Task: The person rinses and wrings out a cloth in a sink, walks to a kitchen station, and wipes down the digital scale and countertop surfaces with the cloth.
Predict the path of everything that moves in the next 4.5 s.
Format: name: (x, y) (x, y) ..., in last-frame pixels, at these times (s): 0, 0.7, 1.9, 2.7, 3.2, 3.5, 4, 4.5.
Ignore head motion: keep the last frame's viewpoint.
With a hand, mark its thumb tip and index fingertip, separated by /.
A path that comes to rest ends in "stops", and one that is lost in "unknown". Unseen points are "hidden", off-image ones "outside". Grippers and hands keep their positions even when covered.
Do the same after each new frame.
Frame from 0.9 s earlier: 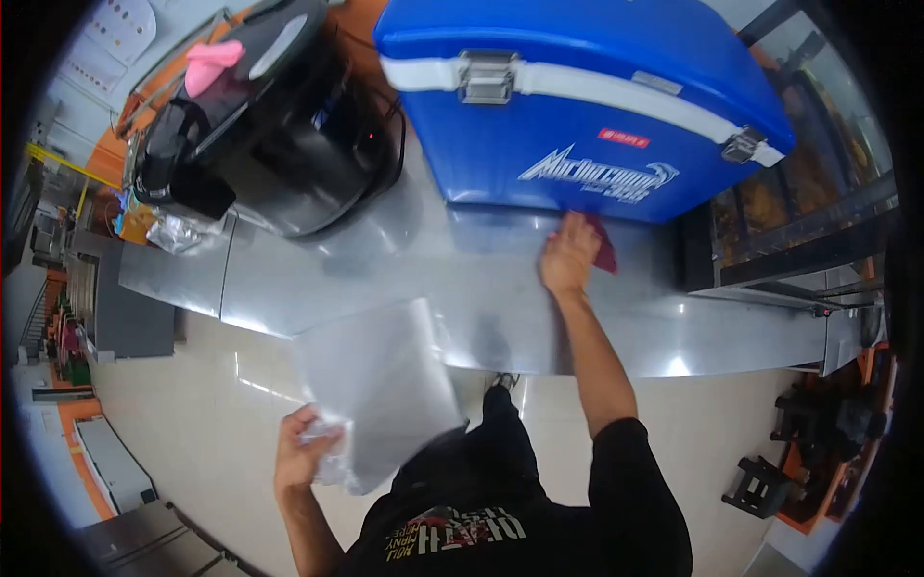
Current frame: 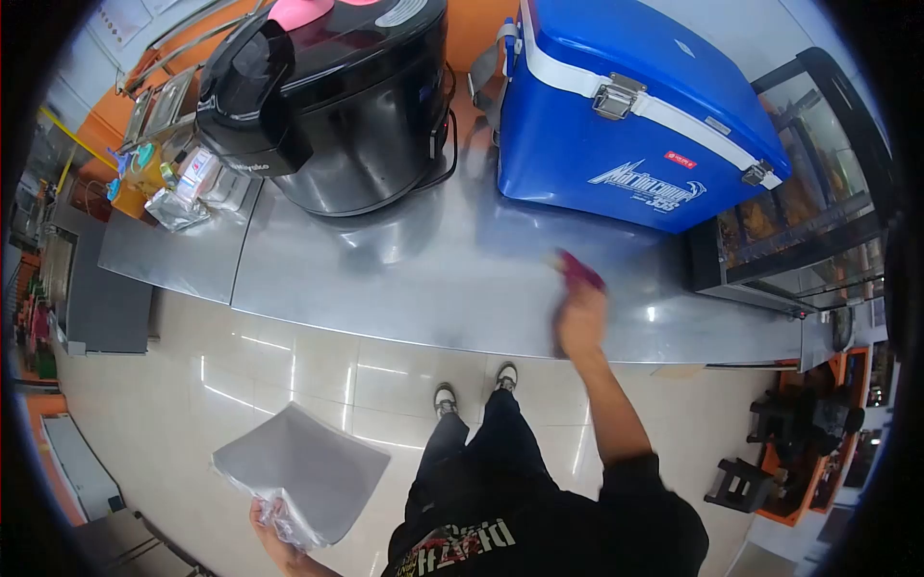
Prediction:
maroon cloth: (577, 274) (475, 283) hidden hidden (731, 316) (792, 324) (776, 325) (783, 335)
stack of clear plastic bags: (303, 476) (334, 419) (589, 287) (604, 291) stops
left hand: (274, 502)/(255, 492) (248, 441)/(241, 419) (472, 284)/(465, 264) unknown
right hand: (572, 295)/(575, 279) (476, 286)/(487, 259) (574, 303)/(580, 280) unknown

